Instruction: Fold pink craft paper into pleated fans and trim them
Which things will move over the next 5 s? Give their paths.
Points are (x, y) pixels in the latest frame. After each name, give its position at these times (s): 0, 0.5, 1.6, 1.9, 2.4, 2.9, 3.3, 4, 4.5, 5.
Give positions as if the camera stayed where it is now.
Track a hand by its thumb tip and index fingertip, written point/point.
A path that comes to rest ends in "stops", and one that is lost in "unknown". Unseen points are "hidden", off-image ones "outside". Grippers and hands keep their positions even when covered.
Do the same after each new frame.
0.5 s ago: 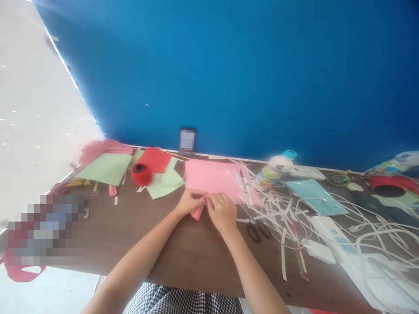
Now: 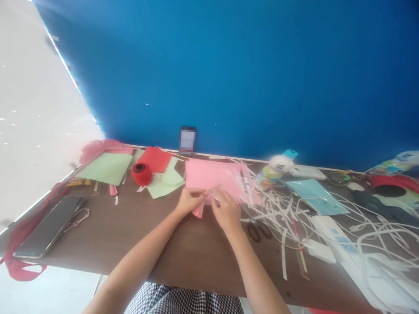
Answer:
pleated pink paper strip: (201, 203) (200, 203) (201, 208) (198, 209) (196, 209) (194, 212) (192, 211) (191, 212) (194, 207) (199, 202)
left hand: (205, 196)/(207, 192) (206, 196)/(207, 191) (212, 201)/(214, 195) (211, 201)/(214, 197) (211, 201)/(211, 198) (211, 200)/(211, 196) (211, 197)/(213, 201) (209, 195)/(209, 201) (201, 190)/(204, 186) (203, 192)/(206, 185)
right hand: (215, 195)/(212, 192) (216, 194)/(216, 196) (218, 195)/(214, 195) (220, 195)/(218, 195) (221, 194)/(218, 196) (217, 195)/(215, 196) (215, 197)/(212, 196) (218, 197)/(213, 197) (234, 189)/(229, 186) (229, 188)/(228, 197)

